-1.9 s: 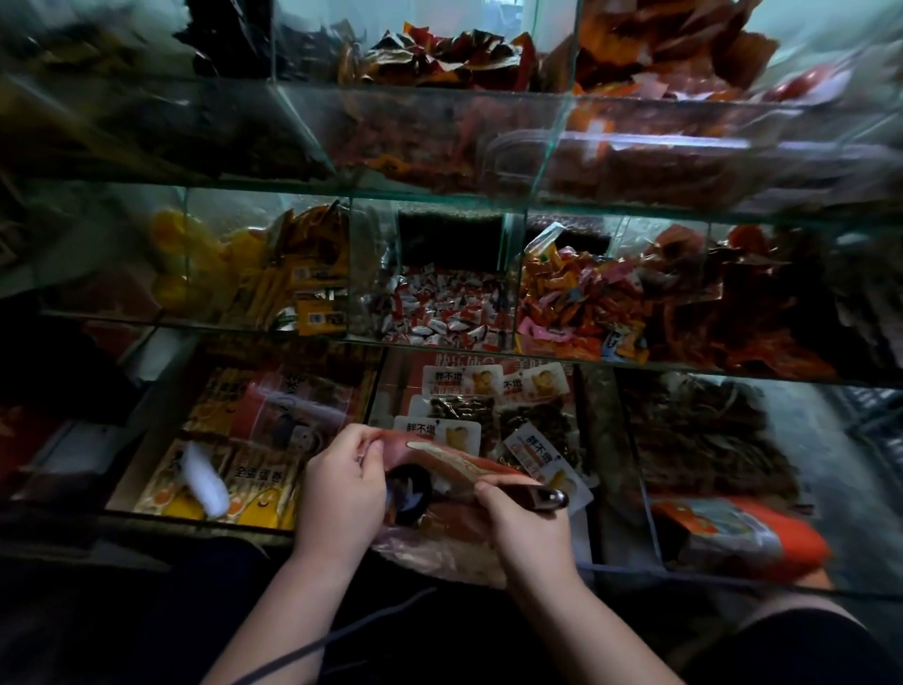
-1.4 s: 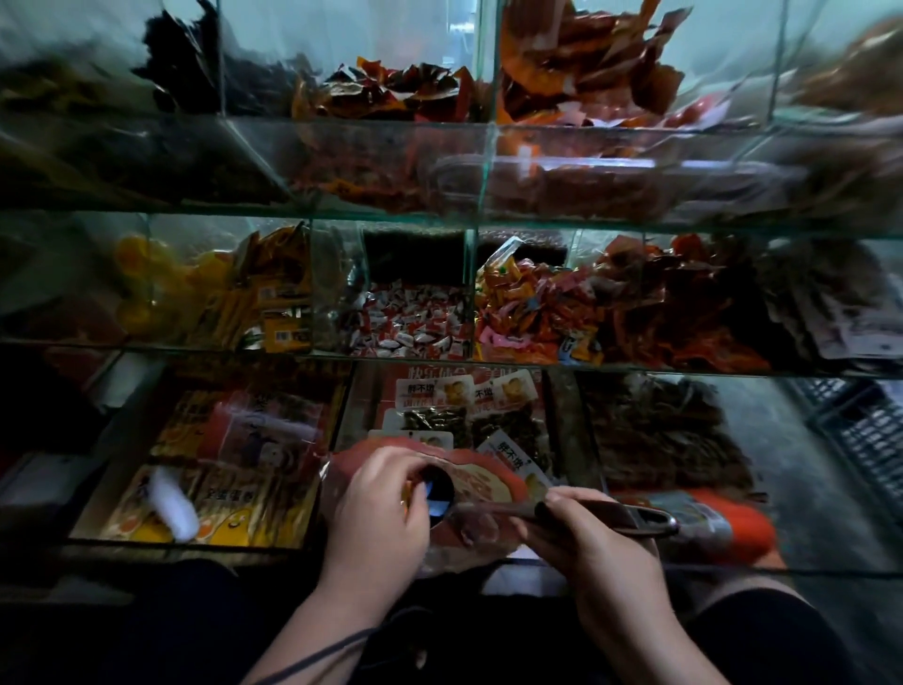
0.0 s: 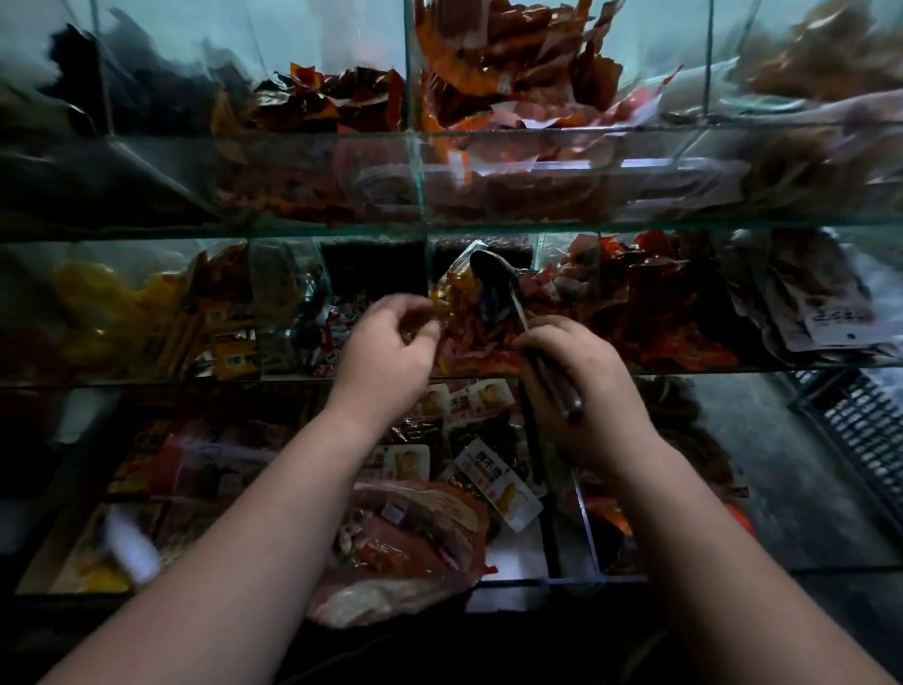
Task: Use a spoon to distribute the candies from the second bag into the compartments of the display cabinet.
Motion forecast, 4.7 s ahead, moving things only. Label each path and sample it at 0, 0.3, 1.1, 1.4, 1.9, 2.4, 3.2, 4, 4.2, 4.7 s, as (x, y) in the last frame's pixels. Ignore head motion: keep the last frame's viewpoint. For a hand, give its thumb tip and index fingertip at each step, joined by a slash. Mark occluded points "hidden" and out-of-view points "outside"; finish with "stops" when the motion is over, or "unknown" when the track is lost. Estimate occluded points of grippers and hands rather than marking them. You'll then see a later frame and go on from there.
black ladle spoon with dark handle: (525, 331) (550, 358) (455, 583) (478, 480) (492, 512) (439, 506) (441, 510) (448, 497) (492, 503) (573, 526)
red and clear plastic candy bag: (402, 548) (402, 548) (354, 523) (406, 491) (427, 532) (428, 498) (418, 502) (387, 522) (412, 520) (412, 520)
left hand: (432, 318)/(431, 300) (407, 377)/(410, 369) (264, 506)/(277, 508) (328, 511)/(320, 535) (368, 456)/(379, 472) (369, 459)/(385, 458) (354, 455)/(380, 467) (332, 457)/(339, 456) (387, 466)/(396, 448) (435, 475)/(414, 456)
right hand: (525, 376)/(517, 345) (535, 380)/(531, 365) (436, 590)/(425, 588) (473, 500)/(460, 497) (490, 537)/(475, 527) (420, 536)/(424, 517) (429, 520)/(421, 511) (445, 490)/(444, 487) (484, 485)/(483, 484) (554, 536)/(570, 512)

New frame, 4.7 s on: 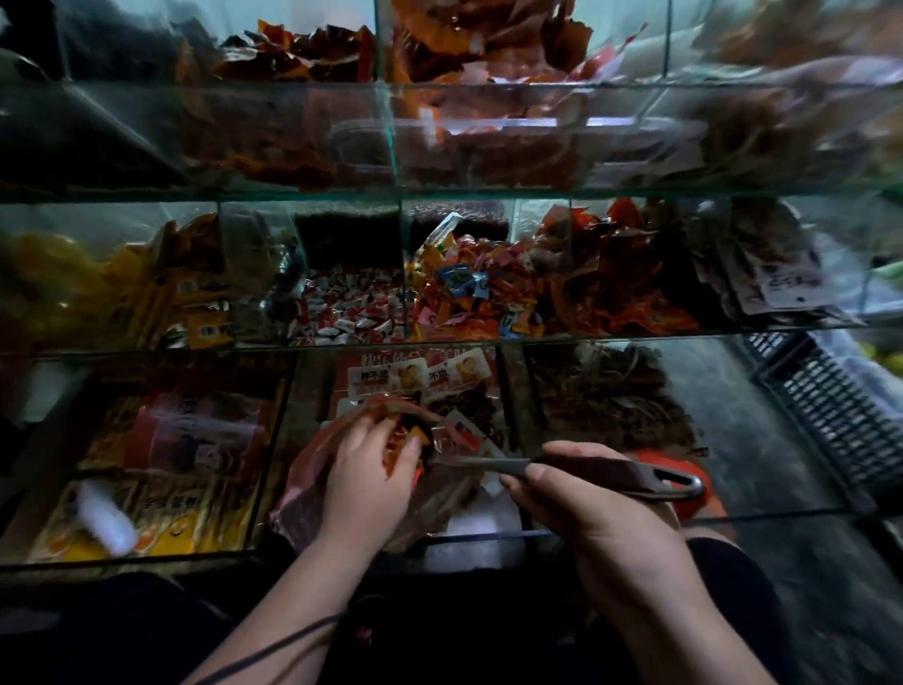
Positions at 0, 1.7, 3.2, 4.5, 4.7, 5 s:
black ladle spoon with dark handle: (539, 469) (514, 485) (426, 456) (495, 445) (517, 438) (561, 423)
red and clear plastic candy bag: (388, 480) (382, 477) (411, 464) (420, 433) (417, 425) (443, 421)
scoop of colorful wrapped candies: hidden hidden hidden hidden (401, 429) (429, 412)
left hand: (411, 436)/(391, 421) (312, 476)/(324, 446) (359, 485)/(343, 416) (395, 418)/(386, 354) (347, 409)/(327, 341) (374, 423)/(346, 359)
right hand: (522, 479)/(536, 456) (503, 503)/(491, 537) (419, 463)/(412, 462) (481, 434)/(467, 438) (534, 420)/(516, 424) (584, 408)/(561, 411)

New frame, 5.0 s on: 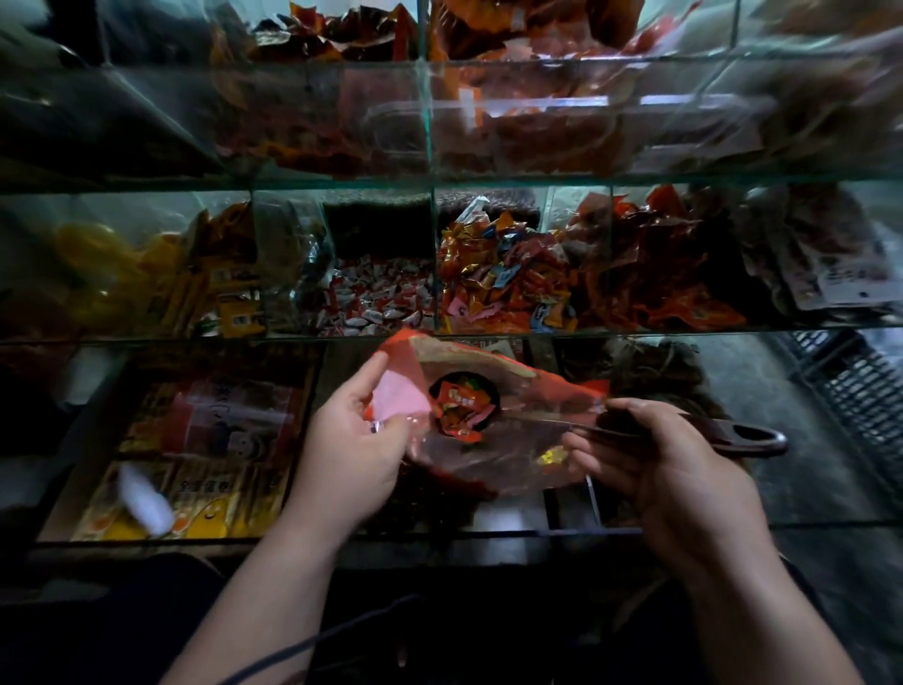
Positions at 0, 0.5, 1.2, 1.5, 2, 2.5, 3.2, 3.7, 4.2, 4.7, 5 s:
black ladle spoon with dark handle: (600, 422) (601, 422) (641, 405) (699, 351) (561, 296) (584, 524) (436, 452) (490, 449) (552, 431) (655, 322) (519, 272)
red and clear plastic candy bag: (477, 417) (439, 436) (476, 470) (476, 470) (476, 470) (452, 477) (426, 448) (431, 450) (418, 482) stops
scoop of colorful wrapped candies: (461, 407) (461, 403) (474, 376) hidden hidden hidden hidden hidden hidden hidden hidden
small yellow wrapped candy: (552, 456) hidden hidden hidden hidden hidden hidden hidden (395, 412) (515, 281) hidden
left hand: (405, 417)/(377, 351) (367, 453)/(373, 383) (486, 370)/(469, 335) (540, 288)/(530, 264) (450, 319)/(422, 269) (398, 473)/(384, 452) (374, 446)/(394, 432) (358, 442)/(361, 407) (390, 407)/(383, 379) (447, 331)/(433, 296) (427, 358)/(422, 331)
right hand: (624, 407)/(600, 409) (629, 405)/(607, 409) (649, 382)/(629, 391) (728, 329)/(703, 328) (553, 360)/(543, 305) (561, 545)/(547, 528) (440, 484)/(425, 475) (496, 438)/(492, 442) (567, 441)/(567, 416) (686, 308)/(683, 307) (513, 332)/(502, 291)

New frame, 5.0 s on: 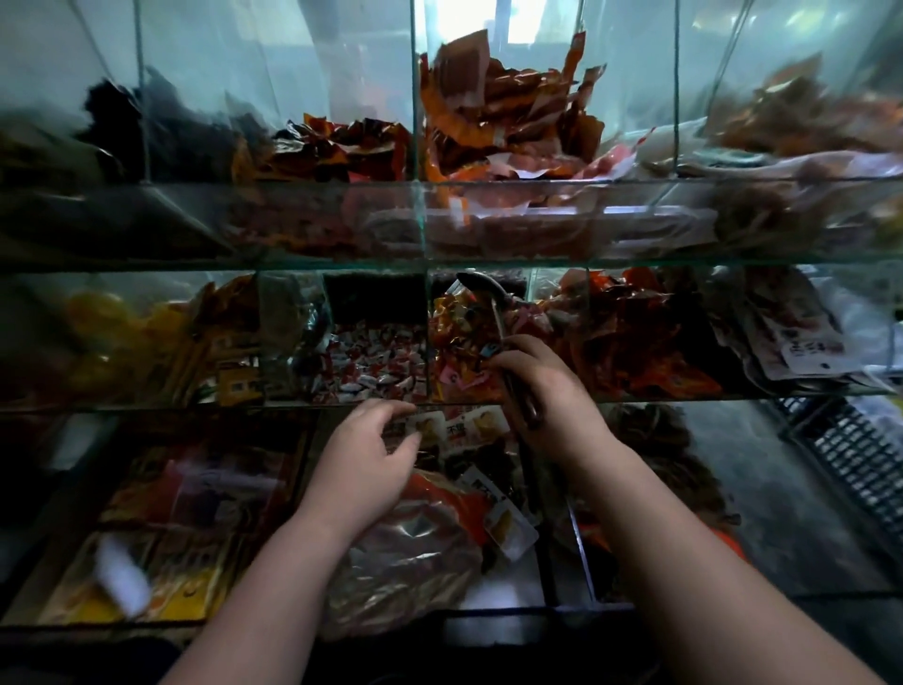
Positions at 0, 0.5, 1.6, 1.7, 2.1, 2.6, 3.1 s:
black ladle spoon with dark handle: (505, 346) (574, 458) hidden hidden hidden hidden hidden
red and clear plastic candy bag: (405, 554) (406, 553) (436, 564) (446, 553) stops
left hand: (418, 428)/(415, 402) (331, 491)/(337, 491) (403, 522)/(377, 525) (426, 473)/(406, 477) (521, 238)/(524, 214) (524, 213)/(522, 198) (536, 215)/(530, 211)
right hand: (501, 403)/(490, 363) (594, 461)/(574, 447) (497, 483)/(505, 482) (523, 394)/(524, 374) (587, 222)/(616, 200) (581, 215)/(583, 197) (574, 197)/(576, 188)

